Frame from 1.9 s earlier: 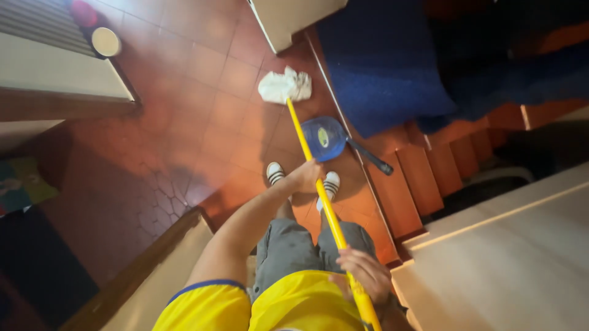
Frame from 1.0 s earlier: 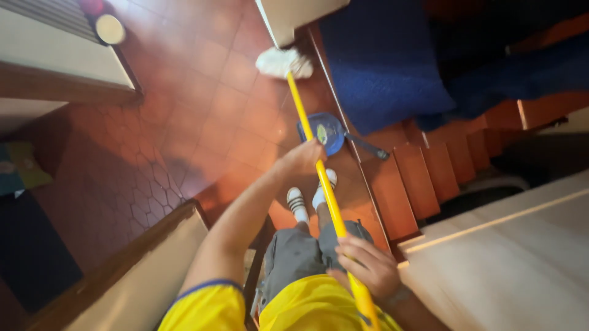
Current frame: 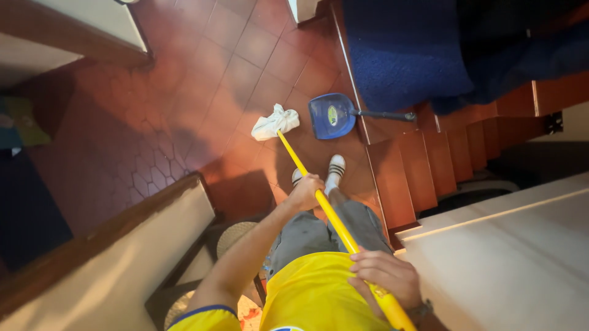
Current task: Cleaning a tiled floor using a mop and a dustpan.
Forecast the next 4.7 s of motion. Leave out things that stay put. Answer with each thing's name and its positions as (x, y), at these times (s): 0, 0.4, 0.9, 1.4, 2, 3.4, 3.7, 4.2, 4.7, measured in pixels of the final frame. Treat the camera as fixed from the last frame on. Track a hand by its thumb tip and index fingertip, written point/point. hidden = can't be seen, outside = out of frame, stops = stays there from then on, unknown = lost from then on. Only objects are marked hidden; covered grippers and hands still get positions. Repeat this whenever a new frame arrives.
yellow-handled mop with white cloth head: (305, 174) (295, 202) (350, 224) (350, 256) (372, 247) (387, 241) (394, 249) (320, 230) (308, 220)
left hand: (324, 202)/(323, 199) (317, 204)/(315, 207) (356, 228)/(357, 227) (367, 257)/(363, 256) (393, 254)/(392, 254) (405, 244)/(404, 242) (412, 250)/(411, 250) (325, 226)/(321, 227) (315, 214)/(310, 221)
right hand: (352, 277)/(361, 277) (374, 270)/(386, 271) (411, 330)/outside outside outside outside outside (424, 152)/(448, 129) (402, 90)/(407, 89)

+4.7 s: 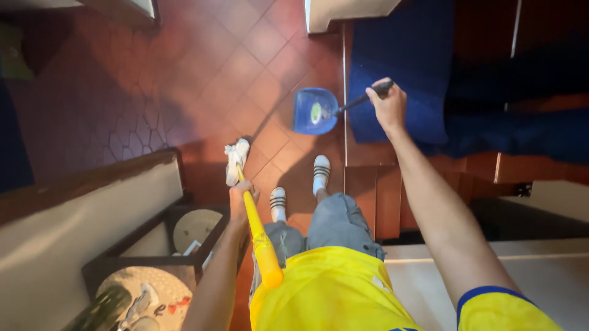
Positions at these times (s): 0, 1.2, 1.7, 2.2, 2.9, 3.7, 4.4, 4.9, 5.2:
yellow-handled mop with white cloth head: (248, 198) (275, 184) (309, 158) (304, 171) (235, 153) (268, 109) (310, 21) (306, 55) (291, 66)
blue long-handled dustpan: (319, 111) (321, 60) stops
left hand: (258, 194)/(250, 199) (285, 185)/(279, 186) (326, 190)/(328, 187) (316, 206)/(308, 200) (254, 188)/(252, 183) (279, 110)/(277, 121) (319, 26)/(314, 41) (313, 77)/(310, 78) (308, 99)/(311, 98)
right hand: (367, 92)/(372, 93) (367, 74)/(366, 60) (343, 246)/(356, 247) (288, 261)/(298, 263) (209, 221)/(224, 217) (281, 73)/(301, 80) outside (382, 27)/(396, 36) (357, 101)/(363, 107)

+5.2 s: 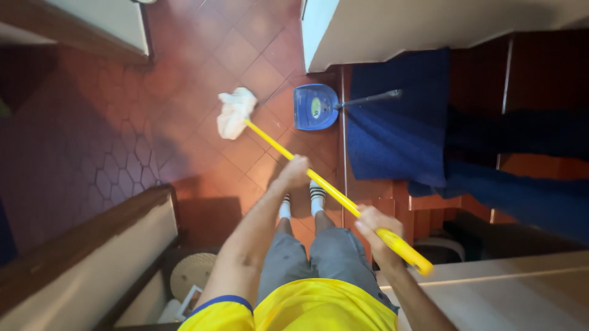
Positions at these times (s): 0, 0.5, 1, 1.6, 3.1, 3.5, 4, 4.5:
yellow-handled mop with white cloth head: (294, 160) (313, 153) (301, 127) (306, 98) (295, 187) (335, 183) (298, 176) (318, 175)
left hand: (308, 175)/(311, 174) (340, 178)/(335, 176) (311, 124)/(308, 132) (315, 94)/(311, 102) (316, 200)/(315, 200) (349, 206)/(347, 203) (316, 193)/(314, 193) (334, 193)/(336, 192)
right hand: (361, 222)/(367, 231) (414, 209)/(414, 228) (336, 109)/(346, 121) (350, 97)/(382, 105) (390, 253)/(382, 258) (426, 275)/(417, 278) (388, 253)/(382, 256) (413, 264)/(411, 259)

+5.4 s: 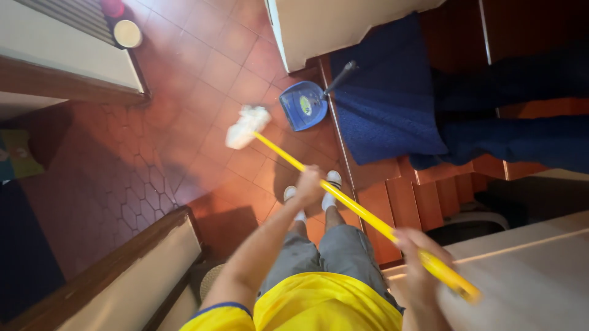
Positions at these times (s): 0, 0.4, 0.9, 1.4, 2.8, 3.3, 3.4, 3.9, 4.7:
yellow-handled mop with white cloth head: (306, 170) (340, 167) (306, 160) (306, 180) (250, 198) (240, 208) (240, 211) (236, 225) (266, 244)
blue long-handled dustpan: (306, 105) (306, 105) (306, 105) (306, 105) (298, 106) (300, 117) (303, 128) (317, 144) (315, 149)
left hand: (326, 186)/(327, 183) (358, 187)/(359, 185) (327, 172)/(325, 169) (330, 193)/(330, 191) (256, 194)/(252, 198) (248, 205)/(243, 210) (246, 204)/(242, 209) (245, 221)/(237, 224) (270, 241)/(267, 241)
right hand: (402, 238)/(400, 235) (444, 252)/(441, 251) (395, 216)/(392, 216) (407, 238)/(404, 237) (337, 90)/(334, 86) (368, 125)/(366, 124) (371, 136)/(368, 134) (367, 155)/(366, 154) (333, 250)/(318, 230)

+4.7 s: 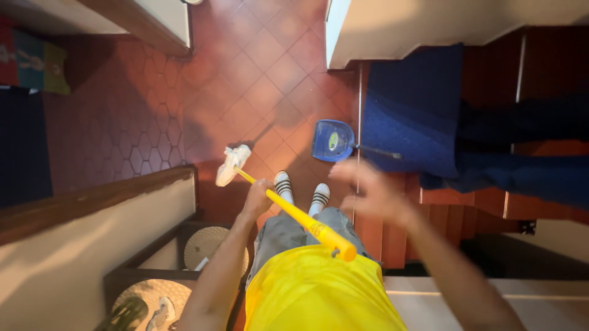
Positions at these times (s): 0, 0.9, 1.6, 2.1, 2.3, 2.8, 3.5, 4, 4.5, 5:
yellow-handled mop with white cloth head: (271, 194) (276, 129) (296, 119) (280, 153) (278, 165) (264, 165) (334, 236) (335, 230) (308, 202) (245, 166)
blue long-handled dustpan: (336, 142) (336, 142) (336, 142) (336, 142) (336, 142) (336, 142) (336, 142) (336, 142) (336, 142) (333, 129)
left hand: (275, 192)/(273, 192) (304, 150)/(292, 151) (308, 151)/(302, 144) (284, 181)/(289, 180) (285, 195)/(290, 194) (288, 182)/(281, 180) (344, 247)/(345, 244) (346, 239)/(347, 236) (312, 201)/(310, 200) (253, 163)/(248, 166)
right hand: (345, 198)/(338, 173) (303, 181)/(308, 179) (281, 202)/(287, 197) (274, 234)/(278, 233) (283, 242)/(285, 243) (305, 235)/(309, 239) outside (392, 318)/(392, 321) (376, 241)/(383, 219) (388, 165)/(387, 163)

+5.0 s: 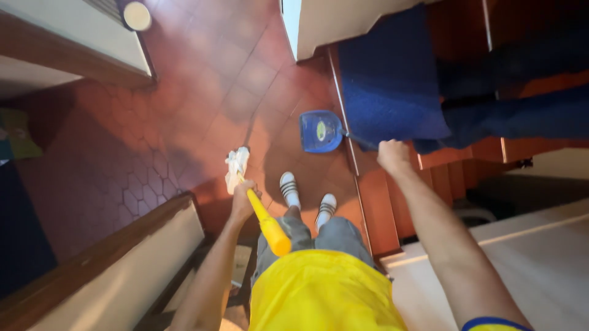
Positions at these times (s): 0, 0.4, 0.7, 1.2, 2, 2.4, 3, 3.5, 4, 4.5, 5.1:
yellow-handled mop with white cloth head: (251, 195) (242, 175) (239, 178) (242, 183) (289, 191) (309, 192) (338, 170) (349, 156) (358, 157) (361, 139) (364, 135)
blue long-handled dustpan: (324, 131) (317, 84) (316, 82) (309, 89) (309, 78) (306, 91) stops
left hand: (258, 190)/(254, 194) (245, 168)/(244, 171) (249, 178)/(245, 180) (253, 181)/(248, 183) (297, 188)/(292, 192) (315, 189)/(312, 194) (350, 165)/(341, 168) (354, 144)/(353, 153) (357, 143)/(358, 152) (363, 128)/(361, 136) (364, 119)/(363, 129)
right hand: (388, 152)/(386, 151) (404, 149)/(404, 144) (397, 129)/(396, 121) (368, 75)/(368, 76) (338, 31)/(335, 28) (345, 46)/(337, 18) (410, 178)/(412, 181) (431, 152)/(445, 149) (510, 177)/(507, 171) (505, 149)/(533, 163) (505, 174)/(530, 188)

